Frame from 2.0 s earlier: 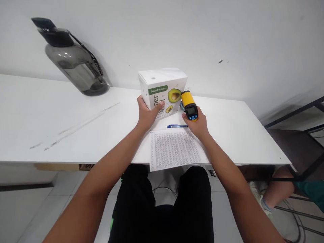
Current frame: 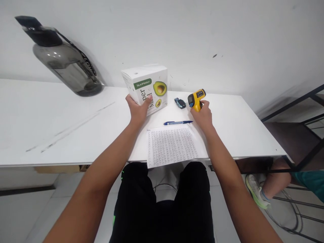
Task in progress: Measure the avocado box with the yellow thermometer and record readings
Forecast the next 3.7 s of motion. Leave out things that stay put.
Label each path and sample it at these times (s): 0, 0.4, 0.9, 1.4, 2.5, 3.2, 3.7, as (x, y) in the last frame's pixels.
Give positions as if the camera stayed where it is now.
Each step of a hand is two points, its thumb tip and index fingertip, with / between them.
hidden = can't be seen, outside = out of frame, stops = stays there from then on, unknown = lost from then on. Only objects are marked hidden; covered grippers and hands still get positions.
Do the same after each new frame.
yellow infrared thermometer: (197, 99) (197, 103) (197, 105) (199, 110) stops
blue pen: (178, 122) (178, 122) (178, 122) (176, 122) (208, 130) stops
right hand: (192, 109)/(199, 101) (194, 111)/(199, 106) (194, 112)/(199, 106) (178, 122)/(173, 122) (191, 128)/(198, 135) stops

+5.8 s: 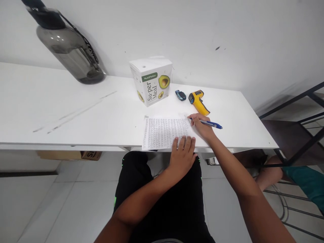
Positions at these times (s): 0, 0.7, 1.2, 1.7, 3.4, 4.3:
yellow infrared thermometer: (198, 102) (198, 102) (198, 102) (198, 102) (192, 97) (181, 95)
blue pen: (206, 123) (204, 121) (203, 121) (198, 122) (172, 126) (172, 126)
left hand: (196, 152)/(194, 138) (195, 152)/(194, 138) (195, 153)/(194, 138) (195, 153)/(194, 139) (149, 84)/(140, 84) (155, 88)/(143, 84)
right hand: (191, 113)/(187, 119) (194, 110)/(187, 115) (193, 109)/(188, 117) (186, 116)/(184, 114) (189, 103)/(195, 101) (180, 104)/(184, 88)

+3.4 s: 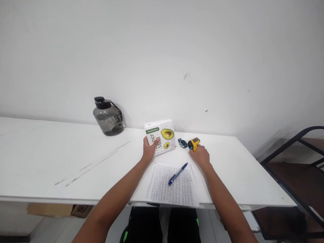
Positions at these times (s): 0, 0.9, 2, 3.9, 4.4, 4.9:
white avocado Super Meal box: (160, 137) (164, 141) (166, 141) (161, 135) stops
yellow infrared thermometer: (194, 144) (184, 146) (182, 148) (192, 142) stops
left hand: (159, 138)/(152, 137) (164, 142)/(154, 138) (165, 144)/(154, 137) (162, 142)/(149, 136) stops
right hand: (192, 150)/(197, 147) (184, 154)/(186, 140) (183, 158)/(183, 141) (186, 145)/(192, 138) stops

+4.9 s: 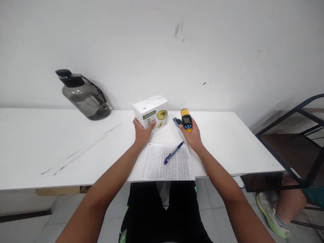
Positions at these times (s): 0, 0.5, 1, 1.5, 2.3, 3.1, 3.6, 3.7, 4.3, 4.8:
yellow infrared thermometer: (186, 120) (188, 120) (194, 121) (194, 123) (196, 128) stops
blue pen: (174, 153) (174, 153) (174, 153) (174, 153) (198, 145) (204, 153) stops
left hand: (155, 122)/(140, 118) (155, 122)/(141, 118) (155, 122)/(141, 116) (155, 122)/(142, 115) (200, 193)/(198, 174) (193, 184)/(192, 167) stops
right hand: (180, 125)/(186, 117) (181, 125)/(188, 116) (190, 127)/(195, 118) (191, 130)/(194, 120) (191, 143)/(191, 142) (189, 151)/(194, 158) (189, 150)/(195, 158) stops

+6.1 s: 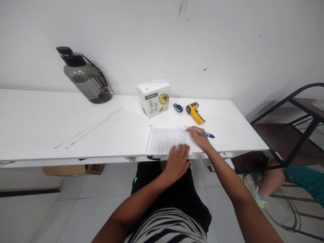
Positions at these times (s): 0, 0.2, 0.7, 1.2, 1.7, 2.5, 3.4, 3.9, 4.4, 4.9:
yellow infrared thermometer: (194, 113) (194, 113) (194, 113) (194, 113) (193, 109) (192, 110) (191, 110) (191, 109) (194, 105) (176, 112)
blue pen: (202, 134) (194, 134) (175, 128) (172, 124) stops
left hand: (190, 160)/(189, 146) (190, 158)/(189, 146) (189, 159)/(189, 145) (190, 158)/(188, 144) (184, 150)/(184, 144) (181, 153)/(185, 151) (181, 152)/(184, 152) (184, 154)/(184, 154) (156, 110)/(138, 95) (153, 107)/(144, 99)
right hand: (188, 127)/(185, 131) (185, 131)/(183, 125) (186, 129)/(182, 122) (183, 131)/(177, 129) (188, 114)/(195, 111) (188, 114)/(195, 111) (187, 115)/(194, 111) (187, 115)/(194, 112) (188, 110)/(195, 107) (175, 120)/(175, 112)

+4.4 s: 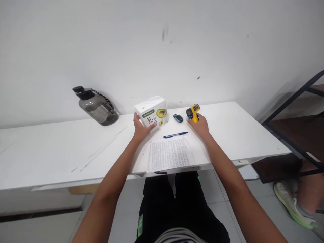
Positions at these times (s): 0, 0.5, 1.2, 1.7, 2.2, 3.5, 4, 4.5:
white avocado Super Meal box: (152, 114) (156, 115) (158, 115) (159, 115) (159, 114) (145, 113) stops
yellow infrared thermometer: (193, 113) (174, 124) (173, 125) (173, 125) (174, 126) (189, 113) stops
left hand: (156, 125)/(138, 113) (153, 122)/(144, 115) (156, 128)/(143, 117) (157, 129)/(143, 118) (157, 130)/(142, 118) (147, 121)/(134, 118) stops
right hand: (188, 119)/(195, 114) (176, 131)/(175, 123) (174, 133)/(175, 125) (173, 133)/(175, 127) (172, 134)/(174, 126) (184, 119)/(187, 116) stops

